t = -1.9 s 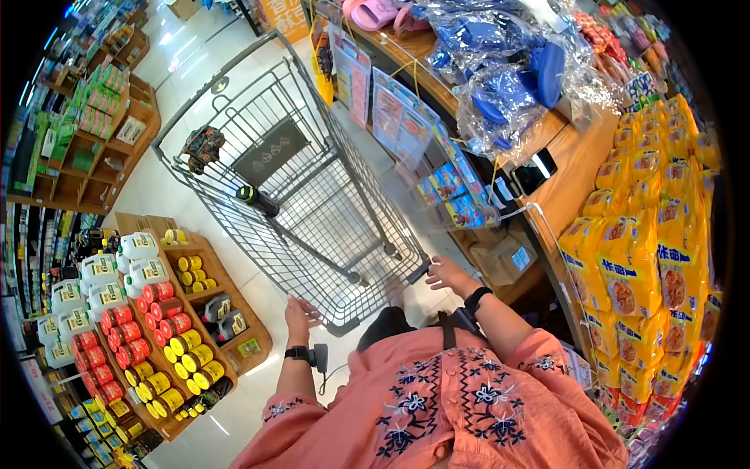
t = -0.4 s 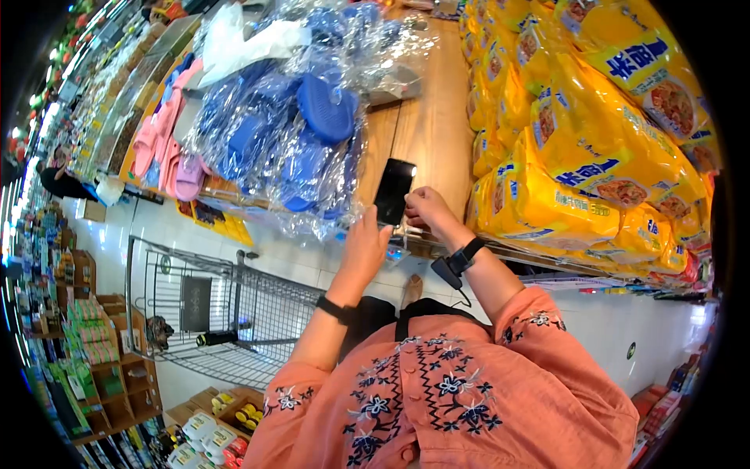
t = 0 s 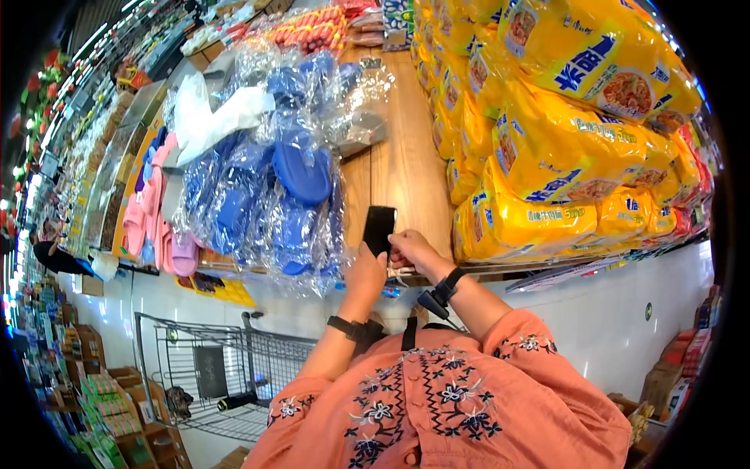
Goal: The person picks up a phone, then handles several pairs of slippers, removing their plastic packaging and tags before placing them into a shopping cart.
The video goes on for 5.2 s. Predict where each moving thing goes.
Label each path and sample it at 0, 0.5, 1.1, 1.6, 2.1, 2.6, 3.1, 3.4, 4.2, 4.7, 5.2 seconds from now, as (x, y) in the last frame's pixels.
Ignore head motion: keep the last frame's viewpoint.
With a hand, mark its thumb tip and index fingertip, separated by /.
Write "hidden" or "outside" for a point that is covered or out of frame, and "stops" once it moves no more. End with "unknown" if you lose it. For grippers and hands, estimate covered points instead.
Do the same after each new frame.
black smartphone: (379, 230) (390, 233) (458, 293) hidden hidden hidden hidden hidden hidden hidden hidden
left hand: (383, 253)/(361, 241) (371, 243)/(385, 246) (355, 259)/(367, 256) (296, 240)/(310, 237) (297, 236)/(310, 234) (294, 243)/(307, 242) (295, 246)/(308, 244) (295, 245)/(308, 243) (293, 231)/(306, 231) (282, 210)/(297, 208) (269, 306)/(286, 253)
right hand: (388, 236)/(392, 248) (399, 231)/(394, 236) (456, 285)/(435, 290) (476, 365)/(476, 361) (487, 367)/(482, 360) (477, 354)/(473, 342) (479, 359)/(473, 348) (485, 359)/(477, 354) (476, 354)/(471, 348) (484, 357)/(479, 352) (410, 281)/(409, 263)

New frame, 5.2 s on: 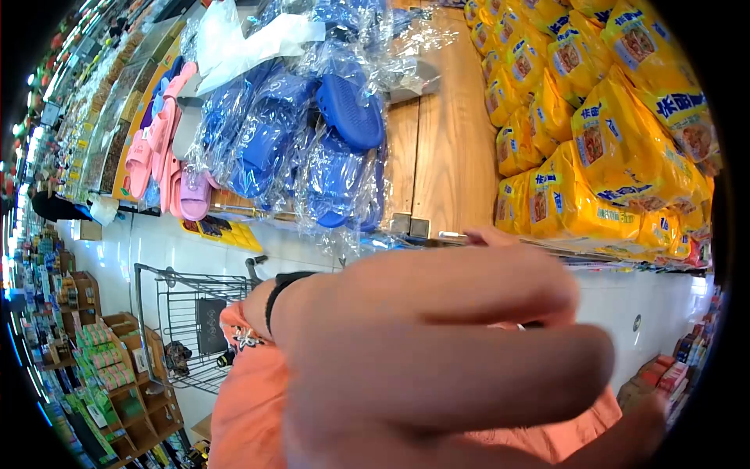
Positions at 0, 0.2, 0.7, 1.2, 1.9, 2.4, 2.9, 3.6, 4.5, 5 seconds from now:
blue slipper with bear logo and tag: (350, 111) (350, 111) (354, 106) (370, 95) (365, 89) (366, 88) (368, 87) (388, 147) (399, 154) (398, 154)
blue slipper in clear plastic bag: (336, 16) (336, 16) (336, 16) (336, 16) (335, 21) (345, 25) (339, 30) (339, 74) (339, 87) (339, 91)
left hand: (481, 328)/(561, 256) (416, 187)/(448, 110) (348, 109)/(322, 94) (365, 104)/(355, 87) (326, 52)/(311, 51) (334, 56)/(334, 68) (345, 63)/(335, 71) (337, 118)/(337, 121) (349, 126)/(333, 130) (352, 146)/(357, 130)
right hand: (471, 252)/(470, 232) (440, 216)/(437, 195) (376, 136)/(390, 112) (377, 125)/(383, 116) (381, 116)/(391, 111) (378, 113)/(392, 106) (383, 117)/(398, 108) (417, 186)/(418, 163) (435, 179)/(426, 169) (434, 180)/(425, 169)

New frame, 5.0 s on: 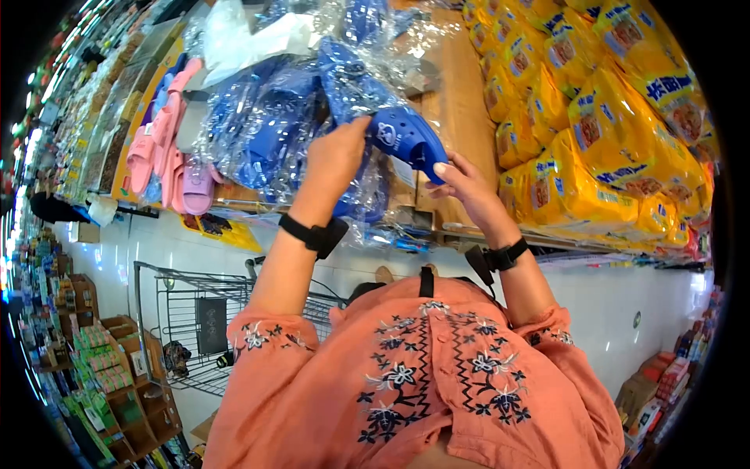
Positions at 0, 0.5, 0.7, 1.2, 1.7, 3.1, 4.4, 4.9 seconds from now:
blue slipper with bear logo and tag: (407, 138) (401, 134) (399, 136) (394, 139) (405, 137) (385, 136) (415, 172) (426, 161)
blue slipper in clear plastic bag: (348, 81) (341, 76) (341, 77) (339, 79) (348, 81) (346, 75) (317, 59) (336, 79)
left hand: (360, 134)/(365, 119) (355, 122)/(355, 112) (353, 122)/(352, 117) (346, 125)/(344, 115) (353, 131)/(346, 125) (336, 76)/(343, 90) (295, 68)/(330, 51) (316, 60)/(353, 61)
right hand: (441, 165)/(431, 157) (435, 165)/(428, 155) (432, 167)/(425, 157) (430, 170)/(422, 158) (439, 164)/(428, 156) (397, 170)/(408, 148) (435, 226)/(445, 160) (462, 196)/(442, 161)

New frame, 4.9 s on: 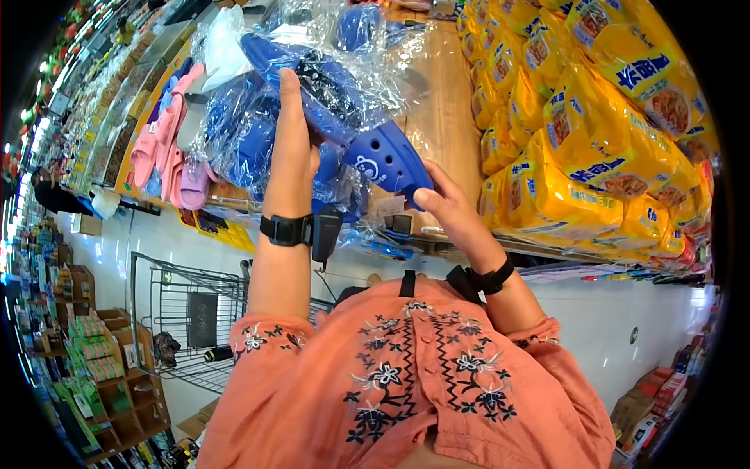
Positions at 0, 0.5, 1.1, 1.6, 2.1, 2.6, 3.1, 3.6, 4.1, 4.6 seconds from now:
blue slipper with bear logo and tag: (387, 159) (396, 166) (383, 175) (372, 177) (386, 182) (388, 181) (386, 170) (381, 172) (393, 158) (407, 167)
blue slipper in clear plastic bag: (302, 86) (313, 123) (310, 143) (324, 121) (329, 133) (325, 129) (326, 118) (323, 116) stops
left hand: (284, 70)/(322, 70) (280, 103)/(315, 103) (278, 132)/(305, 127) (307, 121)/(331, 120) (302, 133)/(325, 139) (342, 196)/(347, 173) (332, 161)/(337, 136) (325, 164)/(328, 154) (318, 155)/(329, 124) (317, 155)/(333, 130)
right hand: (418, 191)/(407, 161) (439, 180)/(413, 170) (425, 176)/(400, 182) (401, 206)/(394, 174) (419, 200)/(407, 179) (421, 202)/(409, 182) (424, 181)/(407, 182) (418, 180)/(405, 180) (438, 151)/(413, 175) (454, 168)/(438, 197)

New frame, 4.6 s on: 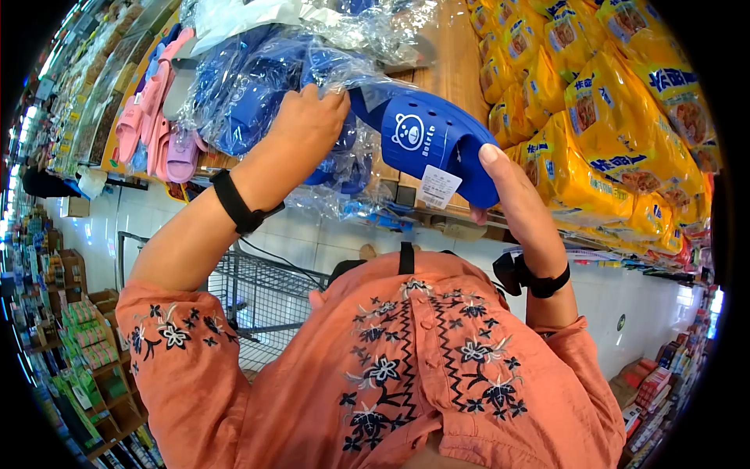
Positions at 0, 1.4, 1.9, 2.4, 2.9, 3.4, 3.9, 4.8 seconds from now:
blue slipper with bear logo and tag: (431, 137) (395, 165) (380, 175) (372, 159) (380, 161) (382, 158) (416, 147) (462, 149)
blue slipper in clear plastic bag: (332, 70) (330, 109) (323, 117) (322, 120) (324, 121) (336, 117) (377, 104) (418, 112)
left hand: (322, 120)/(341, 92) (330, 153)/(313, 130) (296, 148)/(287, 141) (327, 162)/(320, 158) (342, 168)/(334, 160) (357, 169)/(355, 171) (335, 122)/(343, 121) (424, 171)/(422, 167)
right hand: (487, 143)/(461, 172) (440, 182)/(416, 175) (415, 207)/(404, 182) (399, 198)/(399, 159) (403, 207)/(416, 162) (395, 207)/(419, 162) (448, 165)/(428, 175) (499, 157)/(460, 158)

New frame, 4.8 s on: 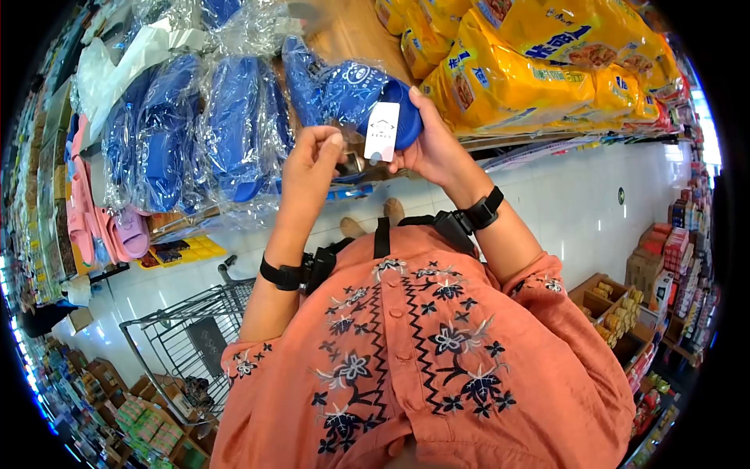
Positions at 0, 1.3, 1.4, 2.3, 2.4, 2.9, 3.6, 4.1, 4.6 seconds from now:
blue slipper with bear logo and tag: (373, 97) (362, 101) (361, 101) (356, 98) (355, 97) (354, 98) (387, 104) (381, 103) (350, 136)
blue slipper in clear plastic bag: (307, 82) (308, 72) (307, 70) (308, 68) (307, 67) (307, 67) (317, 71) (317, 48) (244, 58)
left hand: (340, 140)/(339, 135) (339, 141)/(344, 145) (335, 139)/(342, 143) (327, 140)/(338, 140) (327, 138)/(338, 140) (324, 139)/(336, 143) (301, 91)/(320, 100) (308, 87)/(319, 81) (214, 91)/(258, 67)
right hand: (417, 87)/(375, 108) (399, 84)/(369, 124) (397, 83)/(368, 124) (386, 76)/(360, 121) (386, 76)/(360, 123) (384, 77)/(362, 124) (426, 99)/(389, 114) (418, 117)/(392, 124) (395, 195)/(378, 122)

